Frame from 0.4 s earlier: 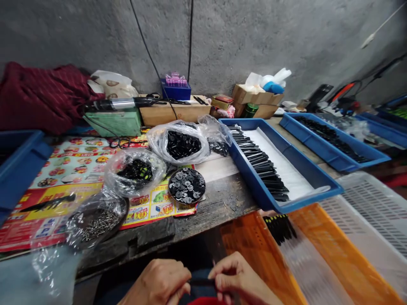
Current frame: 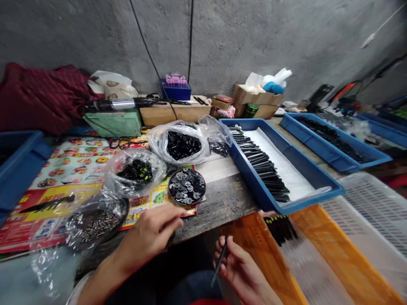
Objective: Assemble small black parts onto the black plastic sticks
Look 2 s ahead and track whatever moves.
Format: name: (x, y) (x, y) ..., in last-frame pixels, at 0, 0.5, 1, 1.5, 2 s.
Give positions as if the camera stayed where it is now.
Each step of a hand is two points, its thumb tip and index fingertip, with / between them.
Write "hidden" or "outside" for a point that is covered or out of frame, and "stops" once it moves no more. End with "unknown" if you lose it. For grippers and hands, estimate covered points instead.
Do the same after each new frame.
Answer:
black plastic stick: (219, 262) (222, 269) (225, 267) (220, 273) (214, 275)
left hand: (182, 223)/(190, 220) (182, 194)/(186, 193) (180, 194)/(185, 188) (175, 196)/(182, 195) (172, 198)/(182, 198)
right hand: (228, 241)/(221, 245) (225, 244)/(220, 259) (223, 241)/(214, 254) (219, 244)/(211, 254) (217, 247)/(208, 256)

